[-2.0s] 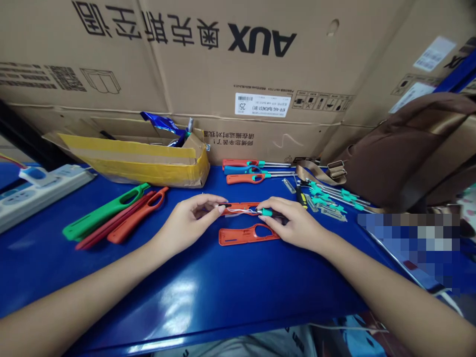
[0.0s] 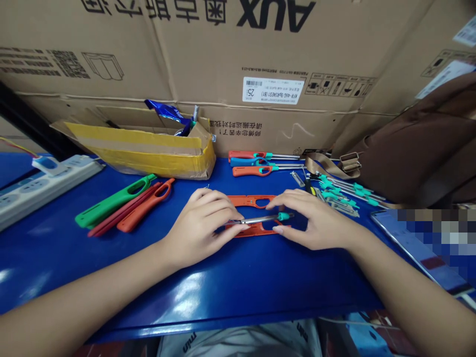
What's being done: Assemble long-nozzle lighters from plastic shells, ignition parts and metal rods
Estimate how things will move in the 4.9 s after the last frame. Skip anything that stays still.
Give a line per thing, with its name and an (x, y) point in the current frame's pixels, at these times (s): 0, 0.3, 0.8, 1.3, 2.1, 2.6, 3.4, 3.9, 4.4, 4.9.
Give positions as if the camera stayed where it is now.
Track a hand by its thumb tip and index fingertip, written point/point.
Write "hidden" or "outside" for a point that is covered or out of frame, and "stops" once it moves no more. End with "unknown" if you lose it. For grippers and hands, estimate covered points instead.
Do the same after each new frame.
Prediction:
metal nozzle rod with teal collar and ignition wires: (262, 219) (256, 226) (261, 226) (265, 229) (285, 218) (289, 207) (285, 214) (287, 219) stops
orange lighter shell half, hollow side up: (250, 230) (250, 230) (250, 230) (250, 230) (250, 230) (250, 230) (250, 230) (256, 227) (246, 223) (241, 222)
left hand: (244, 226)/(242, 223) (250, 236)/(250, 228) (246, 231)/(253, 229) (249, 235)/(256, 234) (242, 234)/(245, 211) (244, 220)/(246, 221) (243, 223)/(247, 217) (241, 228)/(246, 222) (232, 224)/(235, 223) (233, 219)/(234, 215)
right hand: (275, 227)/(268, 213) (263, 230)/(258, 231) (268, 229)/(261, 228) (266, 235)/(261, 234) (275, 225)/(284, 224) (280, 213)/(288, 210) (277, 220)/(281, 222) (278, 224)/(270, 224) stops

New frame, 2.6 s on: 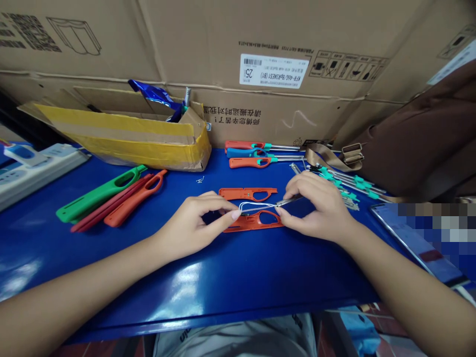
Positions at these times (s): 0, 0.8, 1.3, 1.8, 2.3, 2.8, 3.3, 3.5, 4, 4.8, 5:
metal nozzle rod with teal collar and ignition wires: (289, 201) (285, 208) (286, 214) (285, 218) (283, 215) (284, 213) (286, 216) (285, 218) stops
orange lighter shell half, hollow side up: (248, 223) (248, 223) (253, 222) (242, 218) (237, 217) (238, 218) (239, 221) (238, 221) stops
left hand: (240, 215)/(243, 215) (239, 218)/(244, 211) (237, 223)/(243, 217) (227, 218)/(231, 218) (229, 213)/(230, 208) (233, 214)/(237, 211) (235, 218)/(240, 215) (235, 218)/(238, 216) (236, 228)/(240, 218) stops
right hand: (279, 207)/(288, 205) (276, 214)/(279, 216) (277, 219)/(268, 218) (275, 221)/(268, 221) (276, 220)/(267, 220) (278, 217)/(270, 219) (281, 220)/(273, 222) (279, 222)/(271, 223) (279, 219)/(275, 227) (270, 222)/(266, 221) (266, 227)/(263, 227)

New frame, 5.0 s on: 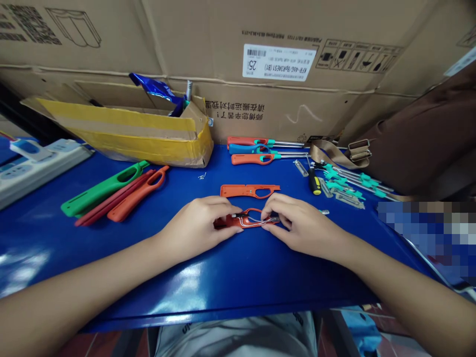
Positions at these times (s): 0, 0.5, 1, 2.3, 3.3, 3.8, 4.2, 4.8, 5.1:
metal nozzle rod with teal collar and ignition wires: (286, 217) (283, 218) (279, 217) (284, 214) (284, 213) (281, 214) (276, 216) stops
left hand: (240, 226)/(244, 214) (240, 227)/(243, 214) (234, 226)/(242, 213) (230, 222)/(248, 208) (231, 221)/(247, 217) (230, 221)/(245, 220) (229, 221)/(243, 222) (229, 222)/(241, 223) (233, 223)/(241, 224)
right hand: (267, 224)/(265, 224) (264, 229)/(265, 235) (252, 214)/(241, 211) (288, 218)/(285, 220) (271, 213)/(267, 214) (267, 212)/(266, 214) (264, 225)/(258, 222) (263, 220)/(261, 220) (269, 224)/(263, 224)

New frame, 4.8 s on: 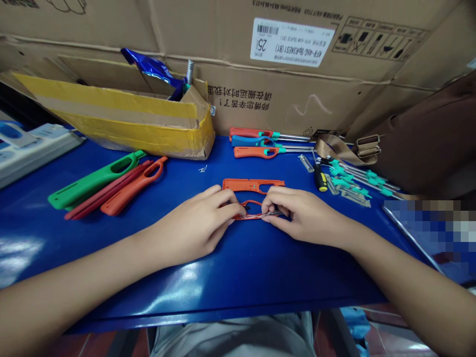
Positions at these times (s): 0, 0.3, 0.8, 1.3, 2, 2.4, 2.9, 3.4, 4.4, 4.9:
teal plastic trigger: hidden hidden hidden hidden hidden hidden hidden hidden (348, 168) (312, 157)
small clear gas cartridge: (306, 164) (306, 164) (306, 164) (306, 164) (306, 164) (306, 164) (304, 165) (302, 166) (292, 168) (292, 168)
left hand: (233, 218)/(244, 220) (236, 219)/(244, 221) (235, 220)/(243, 223) (235, 219)/(244, 222) (235, 221)/(246, 220) (235, 221)/(247, 220) (237, 219)/(246, 218) (233, 217)/(244, 216) (229, 222)/(240, 213) (237, 218)/(248, 209)
right hand: (268, 217)/(266, 217) (274, 222)/(268, 221) (269, 221)/(269, 217) (271, 220)/(269, 218) (268, 220)/(264, 220) (267, 220)/(260, 221) (297, 177)/(292, 173) (307, 171)/(310, 170) (352, 182)/(345, 172) (325, 149)/(325, 147)

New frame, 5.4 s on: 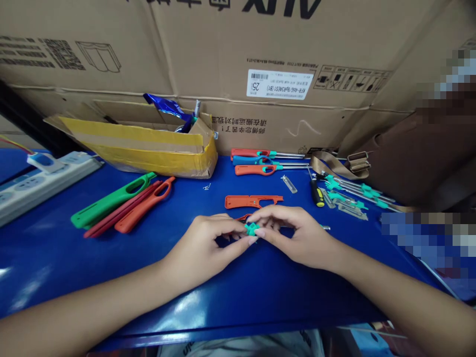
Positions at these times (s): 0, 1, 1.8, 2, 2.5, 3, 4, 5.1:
orange lighter shell half, hollow side up: (234, 232) (238, 228) (238, 230) (238, 230) (239, 231) (238, 231) (242, 231) (248, 224)
left hand: (252, 238)/(255, 239) (236, 224)/(241, 224) (233, 225)/(242, 225) (234, 226)/(243, 226) (233, 226)/(242, 226) (232, 226)/(242, 226) (237, 240)/(248, 232) (237, 234)/(254, 224)
right hand: (257, 231)/(249, 226) (265, 224)/(260, 228) (259, 227)/(255, 232) (259, 228)/(254, 232) (260, 227)/(252, 232) (262, 228)/(251, 235) (258, 236)/(258, 237) (293, 193)/(284, 185)

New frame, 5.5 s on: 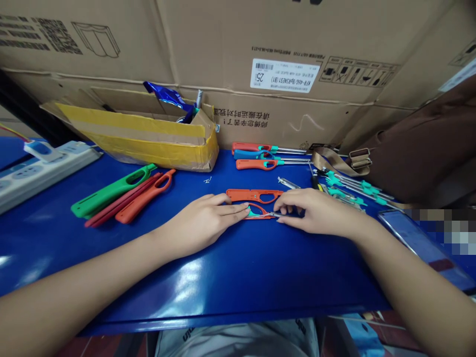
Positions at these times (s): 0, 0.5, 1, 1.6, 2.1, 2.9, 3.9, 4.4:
small clear gas cartridge: (289, 183) (289, 183) (289, 183) (289, 183) (284, 186) (280, 199) (277, 214) (277, 216)
right hand: (281, 219)/(277, 215) (276, 216)/(276, 223) (266, 215)/(272, 220) (274, 194)/(279, 199) (285, 186)/(288, 189) (281, 218)/(276, 222) (273, 222)/(268, 221) (273, 220)/(271, 223)

